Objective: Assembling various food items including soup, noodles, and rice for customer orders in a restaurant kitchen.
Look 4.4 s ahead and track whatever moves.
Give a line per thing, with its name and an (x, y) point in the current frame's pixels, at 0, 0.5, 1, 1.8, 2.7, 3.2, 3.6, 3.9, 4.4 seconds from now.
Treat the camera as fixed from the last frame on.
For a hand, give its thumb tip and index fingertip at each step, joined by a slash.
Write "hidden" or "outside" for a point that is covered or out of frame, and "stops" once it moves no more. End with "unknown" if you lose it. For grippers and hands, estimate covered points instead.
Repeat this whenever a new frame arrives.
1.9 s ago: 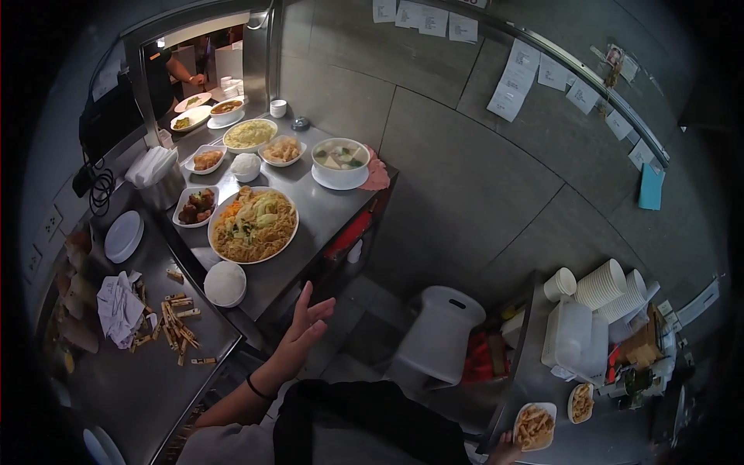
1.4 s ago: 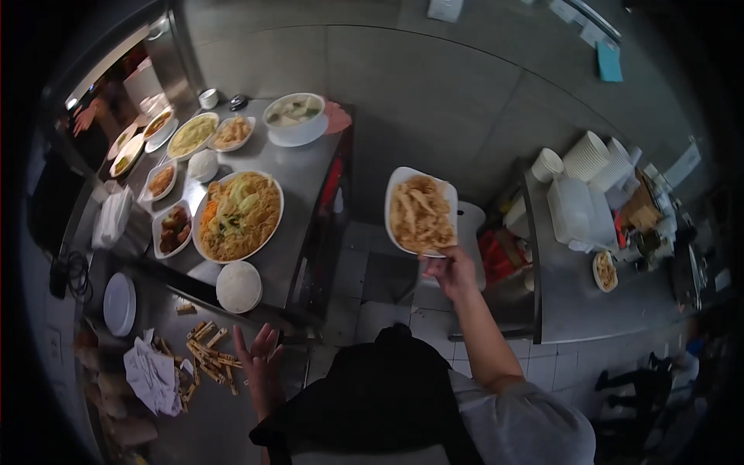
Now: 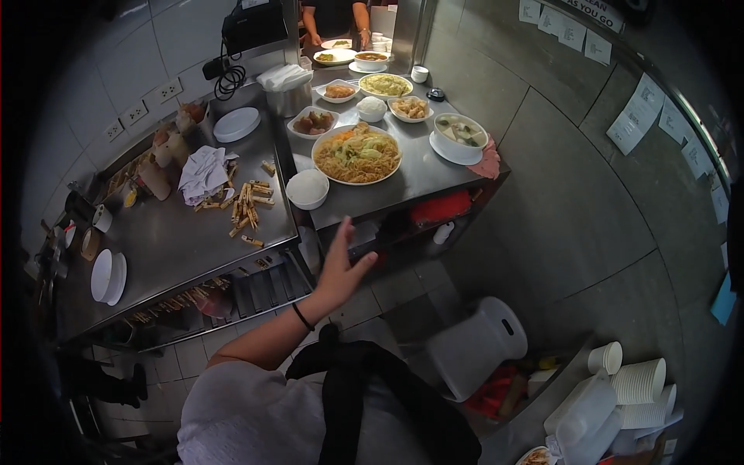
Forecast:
square white plate heaped with fried strips: (536, 458) (571, 418) (320, 215) (283, 189) (285, 178) stops
bowl of white rice: (307, 188) (309, 189) (283, 153) (285, 144) stops
white paper order ticket: (598, 48) (598, 48) (598, 48) (598, 48) (304, 75) (189, 167) (205, 178) (206, 172) (206, 172)
left hand: (372, 256)/(344, 218) (319, 212)/(293, 161) (292, 168)/(264, 132) (263, 164)/(241, 138) (257, 231)/(202, 233) (236, 282)/(195, 297) (226, 250)/(197, 243) (259, 250)/(254, 239) (235, 250)/(228, 240)
right hand: outside (566, 448)/(568, 444) (342, 229)/(339, 231) (499, 190)/(504, 186) (315, 79)/(307, 71) (191, 166)/(182, 152) (209, 177)/(203, 163) (236, 144)/(229, 137) (249, 174)/(242, 180)

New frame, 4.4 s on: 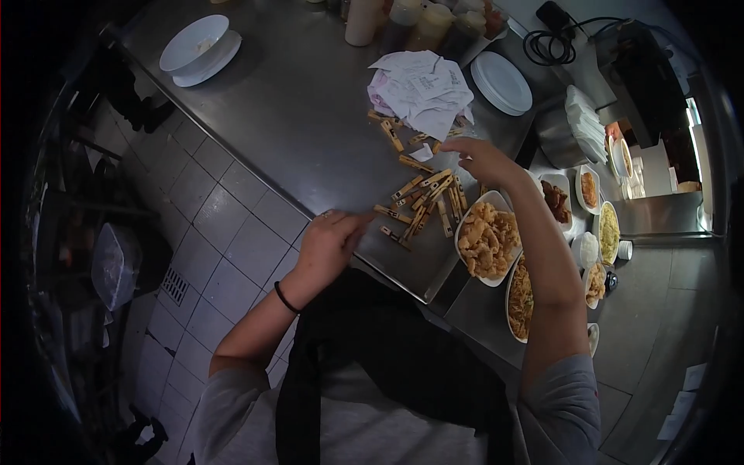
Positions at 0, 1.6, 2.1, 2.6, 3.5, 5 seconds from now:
small white dish of golden fried pieces: (595, 282) (595, 282) (595, 282) (595, 282) (595, 282) (605, 212)
bowl of white rice: (586, 249) (586, 249) (586, 249) (586, 249) (586, 249) (588, 175)
plate of yellow fried rice: (608, 234) (608, 234) (608, 234) (608, 234) (606, 231) (624, 211)
small white dish of orange fried food: (588, 188) (588, 188) (588, 188) (588, 188) (577, 181) (600, 163)
wooden clothespin: hidden (214, 153) (379, 172) (582, 227) hidden hidden
wooden clothespin: hidden hidden hidden hidden (604, 260) (626, 218)
left hand: (362, 235)/(369, 218) (212, 159)/(223, 155) (324, 246)/(320, 215) (576, 295)/(597, 275) (564, 183)/(563, 174) (578, 187)/(592, 146)
right hand: (464, 163)/(450, 154) (244, 172)/(228, 136) (332, 239)/(328, 207) (579, 206)/(576, 211) (604, 253)/(600, 248) (599, 222)/(594, 219)

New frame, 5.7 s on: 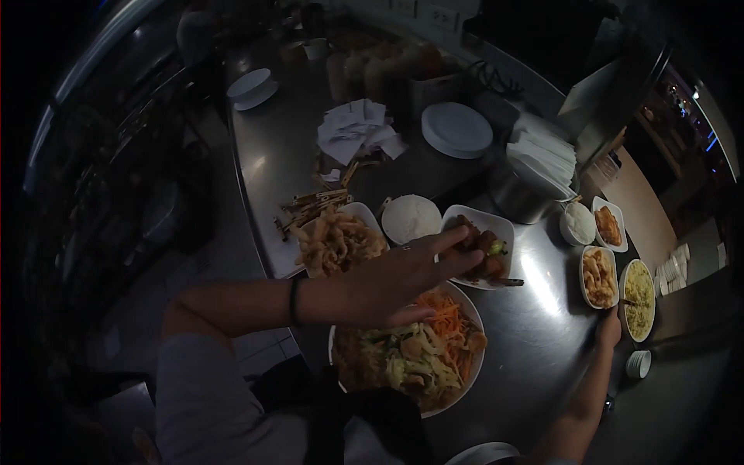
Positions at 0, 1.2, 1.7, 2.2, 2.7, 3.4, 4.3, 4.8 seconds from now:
large platter of noodles with vegetables: (407, 346) (407, 346) (407, 346) (407, 346) (407, 346) (407, 346) (441, 317) (478, 326)
square white dish of glazed meat chunks: (479, 248) (479, 248) (479, 248) (479, 248) (479, 248) (479, 248) (534, 367) (541, 383)
wooden clothespin: (629, 302) (619, 297) (551, 246) (628, 227) (636, 297) (617, 295) hidden hidden
left hand: (429, 314)/(478, 255) (275, 294)/(251, 242) (287, 241)/(265, 202) (272, 242)/(271, 220) (257, 255)/(263, 229) (315, 349)/(322, 335) (408, 325)/(417, 304) (259, 246)/(264, 230)
right hand: (609, 307)/(613, 301) (603, 305)/(602, 303) (577, 278)/(580, 275) (623, 236)/(627, 232) (645, 298)/(646, 298) (512, 226)/(507, 227) (543, 416)/(549, 414) (362, 241)/(401, 217)

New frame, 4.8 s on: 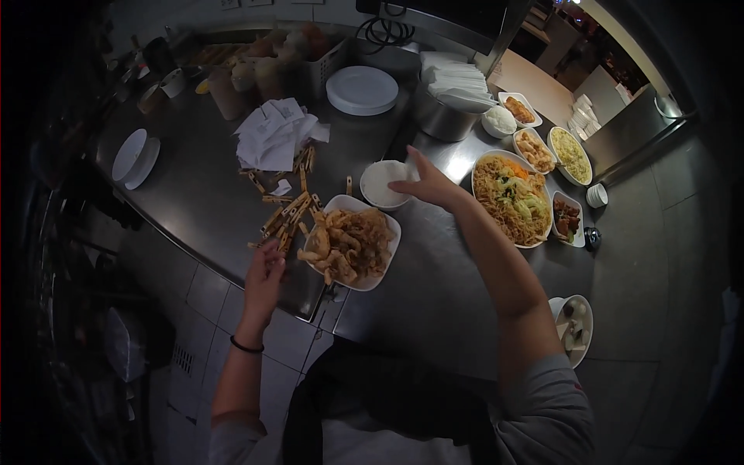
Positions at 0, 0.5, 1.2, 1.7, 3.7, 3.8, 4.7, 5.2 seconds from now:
square white plate heaped with fried strips: (351, 243) (351, 236) (485, 278) (511, 249) stops
square white plate of fried strips: hidden hidden hidden outside (442, 311) (439, 286) (438, 224) (438, 224)
bowl of white rice: (385, 184) (379, 184) (532, 268) (571, 234) stops
square white dish of dark meat with broccoli: hidden hidden hidden hidden outside outside (526, 307) (526, 307)
left hand: (281, 259)/(274, 239) (310, 250)/(321, 242) (437, 275)/(446, 268) (423, 349)/(434, 347) (397, 284)/(415, 273) (398, 262)/(414, 250) (410, 183)/(393, 144) (445, 205)/(422, 163)
right hand: (396, 182)/(412, 150) (364, 195)/(387, 161) (523, 264)/(559, 244) (506, 456)/(502, 463) outside outside (631, 373)/(627, 377) unknown

